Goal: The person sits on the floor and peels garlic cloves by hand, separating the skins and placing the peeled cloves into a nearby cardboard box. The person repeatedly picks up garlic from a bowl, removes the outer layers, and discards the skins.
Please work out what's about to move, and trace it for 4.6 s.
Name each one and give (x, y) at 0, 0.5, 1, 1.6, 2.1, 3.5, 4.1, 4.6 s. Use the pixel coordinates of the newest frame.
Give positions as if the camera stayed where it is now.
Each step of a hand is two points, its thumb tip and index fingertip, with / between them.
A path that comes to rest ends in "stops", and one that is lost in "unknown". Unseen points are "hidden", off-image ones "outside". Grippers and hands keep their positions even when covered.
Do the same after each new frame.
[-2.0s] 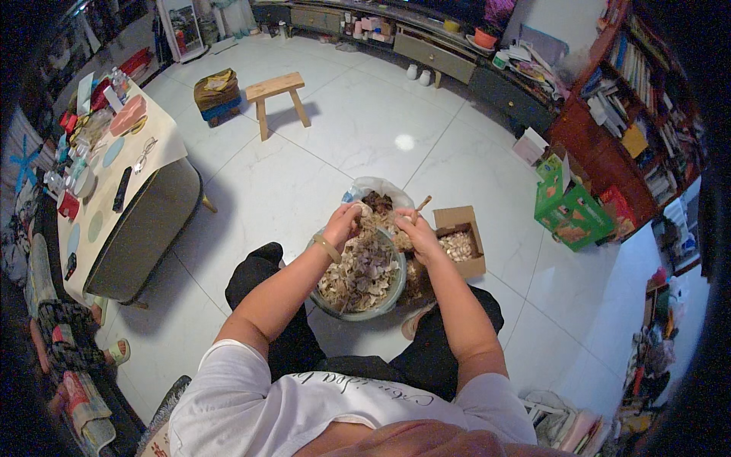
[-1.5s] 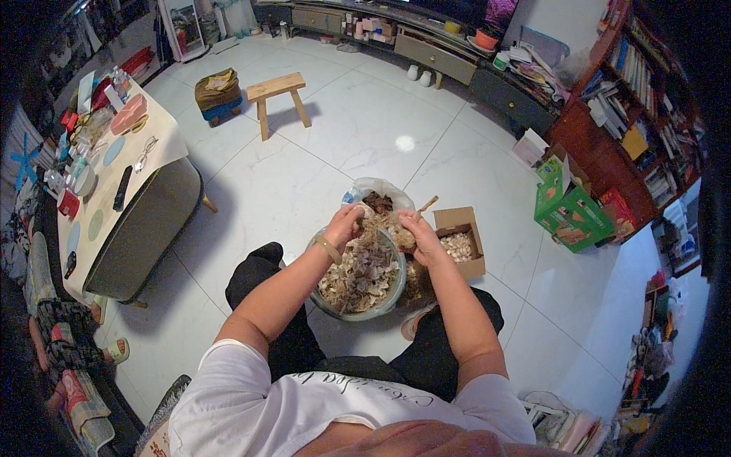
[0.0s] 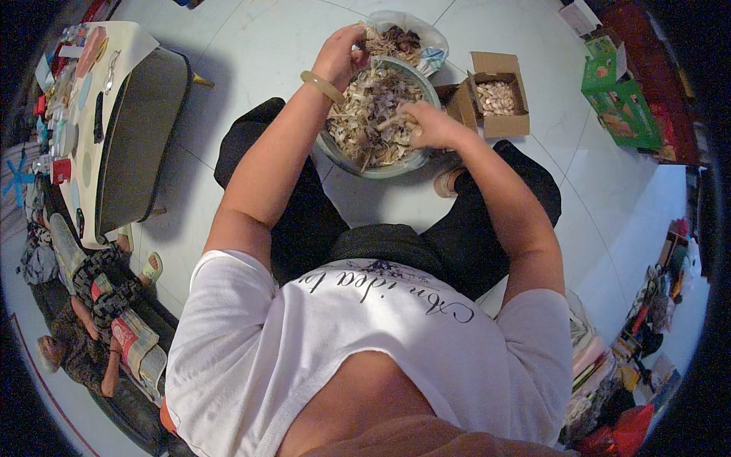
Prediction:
garlic bulb: (364, 41) (362, 46) (376, 45) (380, 67) (383, 56) (384, 58) (389, 60) (383, 57)
dried garlic stalk: (396, 119) (383, 155) (380, 157) stops
left hand: (359, 31)/(369, 34) (362, 30)/(372, 33) (381, 49)/(379, 38) (391, 80)/(385, 59) (394, 63)/(384, 43) (391, 68)/(383, 46) (397, 71)/(386, 49) (393, 65)/(384, 53)
right hand: (416, 137)/(402, 114) (401, 158)/(389, 137) (409, 72)/(406, 60) (392, 65)/(391, 61) (399, 55)/(397, 49) (393, 56)/(393, 52) (397, 57)/(396, 56) (394, 55)/(396, 58)

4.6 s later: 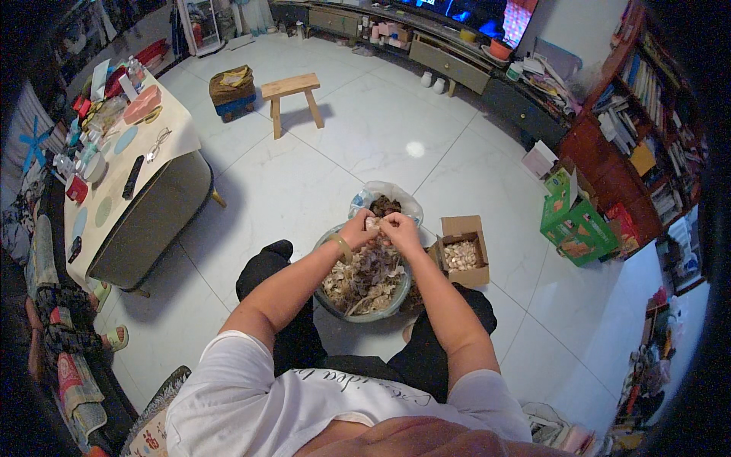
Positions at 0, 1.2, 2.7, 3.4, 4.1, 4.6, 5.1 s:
left hand: (379, 231)/(373, 219) (376, 233)/(369, 222) (369, 219)/(368, 210) (373, 221)/(366, 209) (376, 232)/(369, 215) (374, 237)/(373, 219) (375, 238)/(374, 223)
right hand: (381, 222)/(382, 225) (380, 227)/(380, 229) (392, 221)/(389, 220) (396, 218)/(393, 219) (379, 223)/(380, 215) (376, 228)/(380, 225) (377, 230)/(379, 230)

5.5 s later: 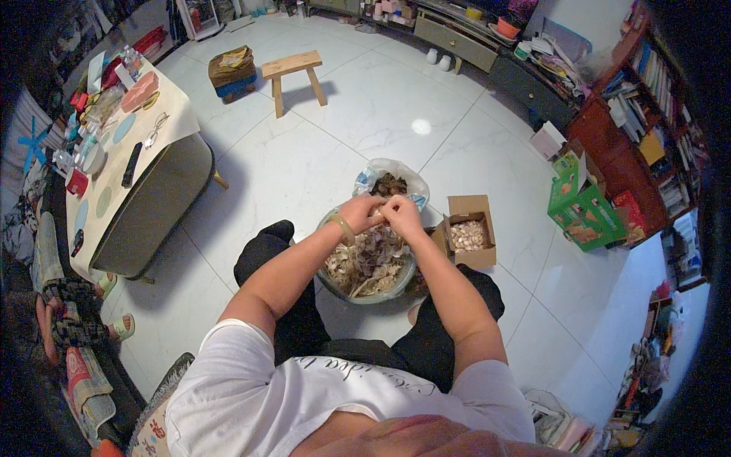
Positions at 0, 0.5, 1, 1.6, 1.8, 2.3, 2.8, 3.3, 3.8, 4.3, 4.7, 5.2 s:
left hand: (384, 219)/(383, 203) (385, 217)/(383, 204) (384, 212)/(383, 201) (384, 211)/(386, 204) (383, 211)/(386, 203) (380, 206)/(382, 206) (377, 206)/(383, 211) (384, 205)/(385, 208) (380, 210)/(379, 199) (379, 219)/(379, 203) stops
right hand: (384, 209)/(387, 212) (383, 207)/(384, 211) (383, 202)/(382, 206) (383, 202)/(384, 208) (381, 204)/(386, 210) (382, 204)/(388, 210) (391, 204)/(389, 211) (397, 205)/(395, 212) (406, 199)/(395, 207) (394, 211)/(390, 200) (383, 215)/(383, 208) (381, 214)/(384, 212)

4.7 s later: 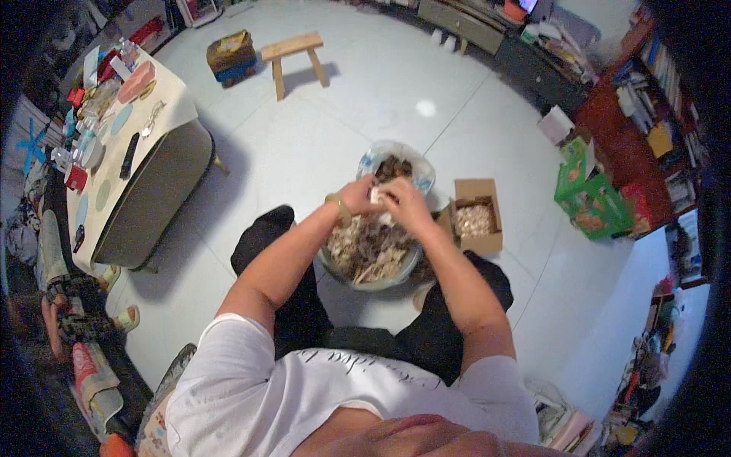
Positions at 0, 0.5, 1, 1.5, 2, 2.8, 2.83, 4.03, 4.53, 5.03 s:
left hand: (384, 209)/(375, 187) (382, 203)/(372, 182) (383, 205)/(378, 188) (384, 205)/(381, 190) (386, 205)/(382, 192) (387, 203)/(379, 189) (387, 203)/(379, 188) (388, 199)/(389, 193) (387, 195)/(390, 187) (385, 192)/(385, 186)
right hand: (385, 199)/(385, 192) (383, 198)/(387, 195) (385, 198)/(390, 195) (387, 197)/(391, 194) (385, 194)/(387, 190) (386, 193)/(387, 190) (386, 193)/(387, 190) (390, 189)/(391, 194) (399, 188)/(400, 196) (400, 184)/(400, 195)

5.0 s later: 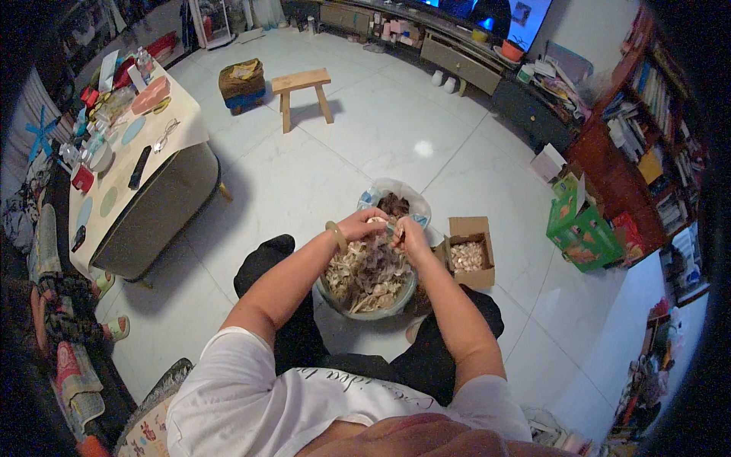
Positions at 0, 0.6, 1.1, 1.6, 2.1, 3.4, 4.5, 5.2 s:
left hand: (386, 226)/(386, 221) (383, 231)/(384, 216) (382, 239)/(385, 220) (380, 243)/(381, 229) (383, 240)/(383, 229) (381, 233)/(381, 216) stops
right hand: (400, 219)/(400, 230) (393, 235)/(394, 228) (387, 229)/(385, 221) (383, 236)/(377, 227) (385, 225)/(383, 223) (386, 227)/(390, 222) (389, 220)/(387, 229) (393, 231)/(396, 232)

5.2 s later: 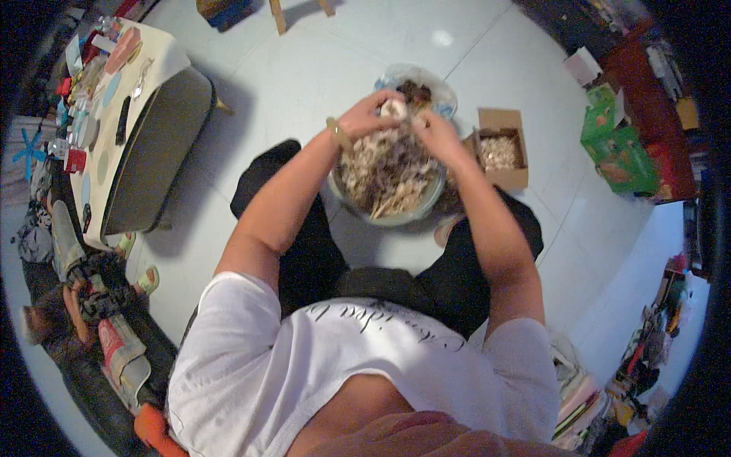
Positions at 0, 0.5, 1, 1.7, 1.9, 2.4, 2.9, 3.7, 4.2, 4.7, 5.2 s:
garlic bulb: (393, 110) (395, 112) (403, 107) (404, 115) (405, 114) (402, 110) (406, 110) (404, 104) stops
left hand: (399, 123)/(403, 101) (403, 123)/(397, 100) (401, 114)/(402, 103) (389, 121)/(389, 114) (387, 117)/(387, 105) (404, 114)/(401, 105) (408, 112)/(408, 102) (406, 106)/(405, 100) (407, 109)/(403, 99) (410, 103)/(404, 96) (405, 108)/(401, 97)
right hand: (415, 122)/(419, 123) (403, 119)/(407, 106) (406, 110)/(404, 106) (411, 112)/(405, 116) (412, 112)/(408, 114) (409, 111)/(409, 114) (407, 108)/(405, 113) (411, 107)/(403, 106) (410, 103)/(404, 114) (412, 102)/(411, 102) (406, 106)/(407, 103)

